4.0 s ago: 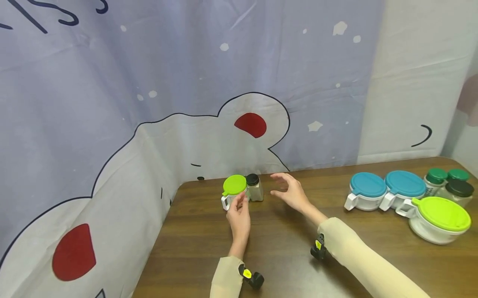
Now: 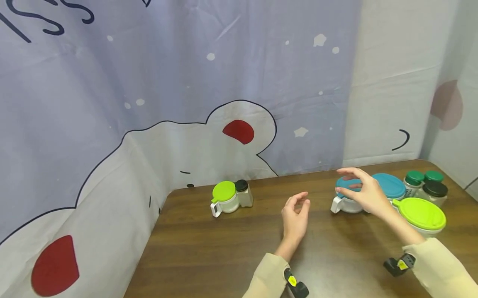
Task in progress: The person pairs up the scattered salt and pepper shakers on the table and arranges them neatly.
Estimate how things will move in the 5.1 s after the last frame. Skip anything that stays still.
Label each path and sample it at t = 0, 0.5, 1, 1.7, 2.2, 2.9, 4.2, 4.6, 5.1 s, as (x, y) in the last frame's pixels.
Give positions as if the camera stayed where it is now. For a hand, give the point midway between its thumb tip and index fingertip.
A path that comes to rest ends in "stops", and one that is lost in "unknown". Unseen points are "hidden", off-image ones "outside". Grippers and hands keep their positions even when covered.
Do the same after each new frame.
left hand: (304, 196) (315, 199) (325, 204) (333, 201) (339, 201) (362, 206) (389, 209) (392, 212) (396, 213)
right hand: (332, 179) (347, 178) (359, 178) (370, 181) (382, 179) (402, 180) (439, 177) (440, 181) (433, 185)

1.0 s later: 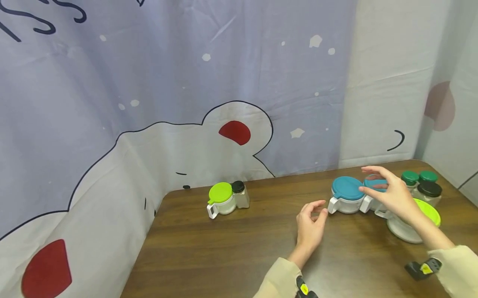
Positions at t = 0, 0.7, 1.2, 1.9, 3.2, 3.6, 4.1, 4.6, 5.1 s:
left hand: (321, 205) (329, 202) (335, 201) (358, 206) (385, 210) (388, 212) (391, 214) (395, 218) (391, 218)
right hand: (355, 178) (366, 181) (378, 180) (397, 180) (433, 177) (434, 181) (428, 185) (427, 188) (426, 189)

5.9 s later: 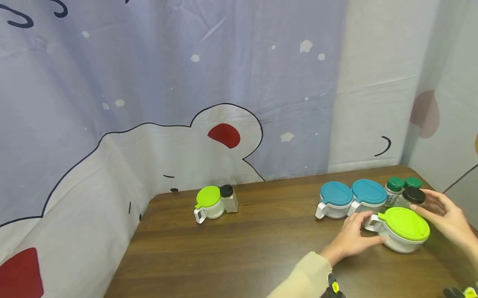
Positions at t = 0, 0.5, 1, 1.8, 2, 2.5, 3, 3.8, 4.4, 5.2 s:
white seasoning pot with lime-green lid: (404, 229) (402, 231) (399, 233) (389, 232) (389, 233) (390, 232) (389, 233) (387, 232) (385, 232) (381, 233)
left hand: (374, 223) (371, 225) (367, 230) (363, 225) (362, 225) (363, 227) (362, 227) (360, 228) (358, 228) (356, 227)
right hand: (410, 196) (403, 195) (399, 196) (400, 199) (399, 200) (398, 202) (396, 200) (395, 200) (395, 202) (399, 202)

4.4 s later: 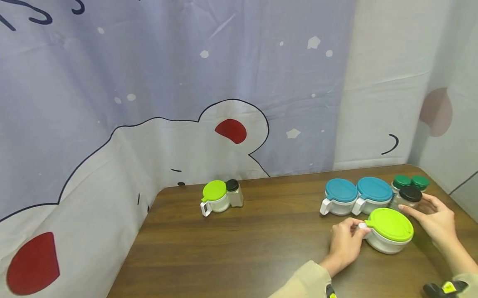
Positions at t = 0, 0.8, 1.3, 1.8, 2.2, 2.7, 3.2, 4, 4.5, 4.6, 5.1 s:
white seasoning pot with lime-green lid: (389, 230) (385, 231) (378, 230) (368, 228) (361, 228) (352, 228) (341, 225) (320, 214) (307, 209) (305, 207) (297, 206)
glass shaker with black lid: (407, 201) (410, 204) (409, 204) (404, 210) (398, 211) (390, 211) (379, 210) (356, 205) (339, 202) (337, 202) (328, 200)
left hand: (363, 225) (360, 224) (354, 223) (345, 222) (337, 221) (329, 221) (318, 218) (299, 209) (287, 206) (285, 205) (277, 203)
right hand: (401, 201) (405, 201) (404, 199) (401, 202) (395, 205) (389, 207) (379, 205) (353, 200) (337, 198) (334, 198) (324, 196)

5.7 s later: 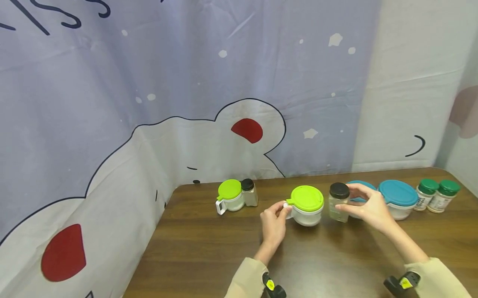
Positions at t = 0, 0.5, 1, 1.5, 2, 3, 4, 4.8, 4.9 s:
white seasoning pot with lime-green lid: (306, 206) (300, 204) (292, 202) (287, 199) (284, 197) stops
glass shaker with black lid: (338, 202) (330, 201) (321, 200) (316, 196) (312, 194) (307, 195) stops
left hand: (286, 202) (280, 201) (274, 199) (270, 196) stops
right hand: (336, 197) (327, 195) (318, 194) (313, 191) (309, 189) (304, 190) stops

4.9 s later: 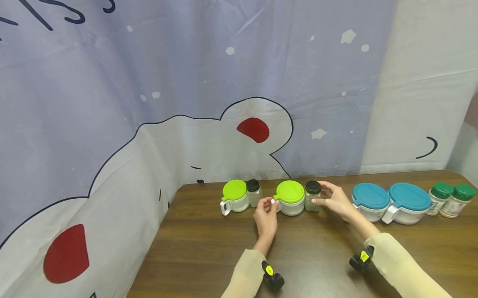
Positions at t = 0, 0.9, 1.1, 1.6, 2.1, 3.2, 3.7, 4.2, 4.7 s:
left hand: (272, 198) (272, 195) (272, 195) (272, 195) (269, 197) (280, 197) (291, 197) (303, 196) (317, 196)
right hand: (309, 191) (307, 187) (307, 187) (308, 187) (311, 186) (323, 184) (331, 184) (341, 185) (350, 187)

